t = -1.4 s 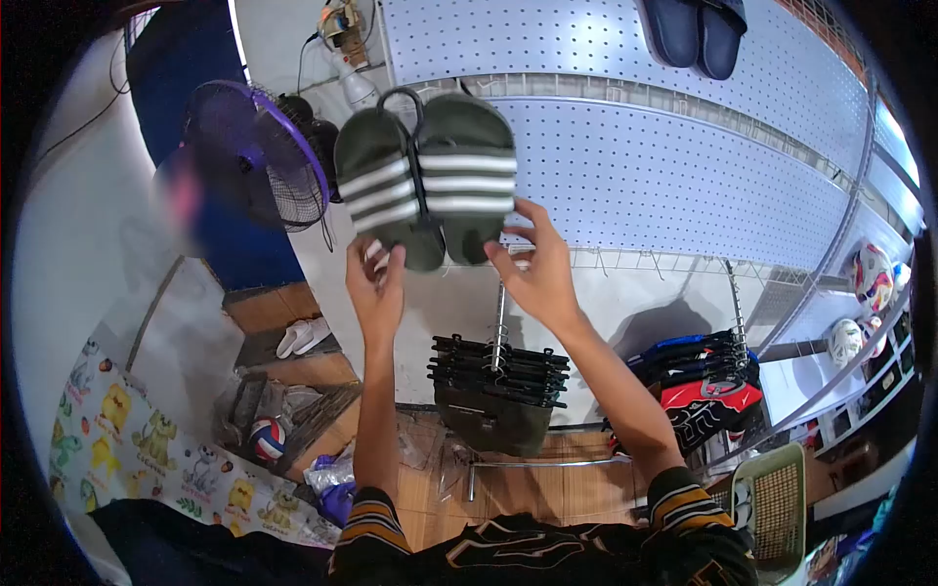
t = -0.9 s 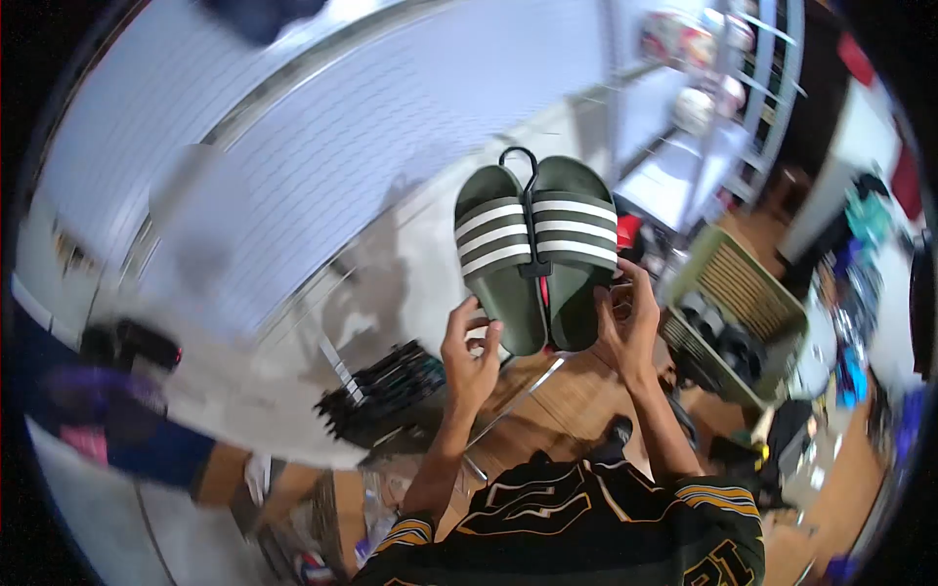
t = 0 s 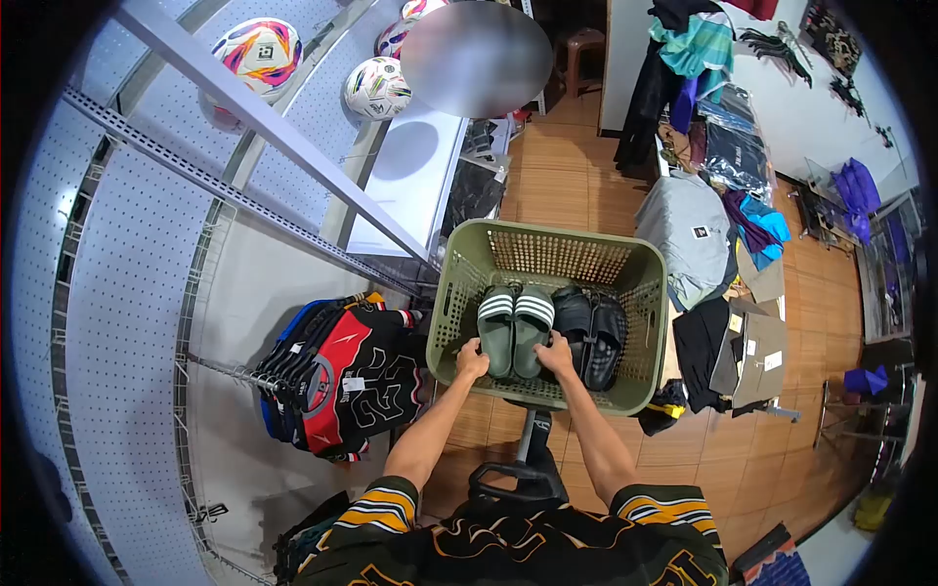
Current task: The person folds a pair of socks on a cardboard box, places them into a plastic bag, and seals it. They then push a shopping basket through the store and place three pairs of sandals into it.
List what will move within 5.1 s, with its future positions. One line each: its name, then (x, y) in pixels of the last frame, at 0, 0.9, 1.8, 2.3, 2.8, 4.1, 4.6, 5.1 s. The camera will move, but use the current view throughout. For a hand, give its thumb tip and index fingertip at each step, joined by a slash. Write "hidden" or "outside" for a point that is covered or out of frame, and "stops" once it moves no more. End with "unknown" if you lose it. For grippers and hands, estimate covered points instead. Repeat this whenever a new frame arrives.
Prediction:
navy blue slide sandals: hidden hidden hidden hidden (55, 416) (552, 340) (569, 334) (569, 334)
olive green wheeled shopping basket: (548, 314) (548, 314) (548, 314) (548, 314) (548, 314) (548, 314) (543, 331) (523, 390)
left hand: (485, 354)/(477, 339) (468, 358)/(458, 336) unknown
right hand: (533, 347)/(552, 331) (507, 342)/(522, 324) unknown

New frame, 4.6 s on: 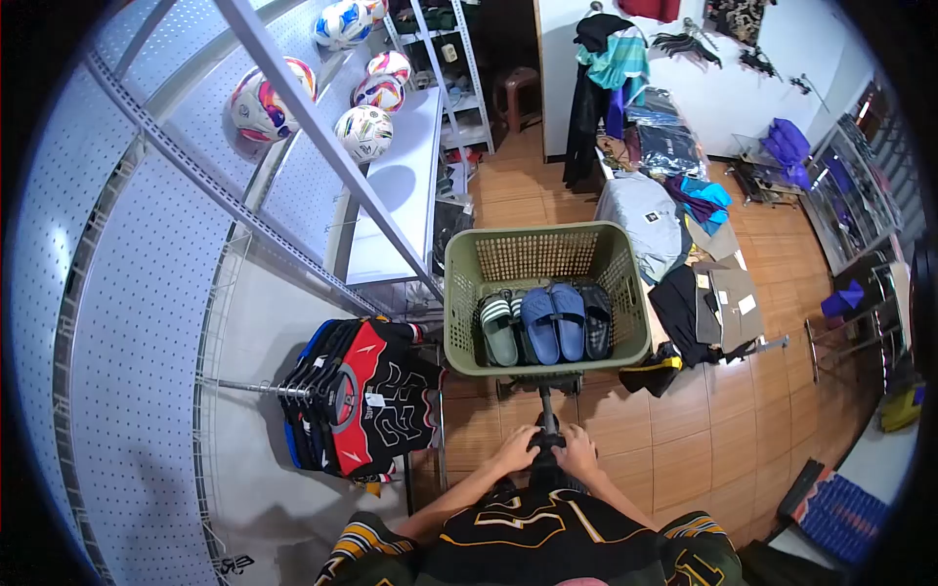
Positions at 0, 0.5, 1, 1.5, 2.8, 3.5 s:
olive green wheeled shopping basket: (545, 299) (547, 321) (563, 376) (560, 430) (671, 504) (752, 501)
left hand: (537, 448)/(539, 428) (527, 491)/(531, 477) (508, 545)/(509, 532) (451, 560)/(452, 554) (540, 480)/(546, 460) (666, 507)/(669, 490)
right hand: (559, 448)/(564, 430) (547, 484)/(561, 468) (526, 543)/(546, 526) outside/(503, 584) (530, 550)/(542, 539) (648, 549)/(655, 547)

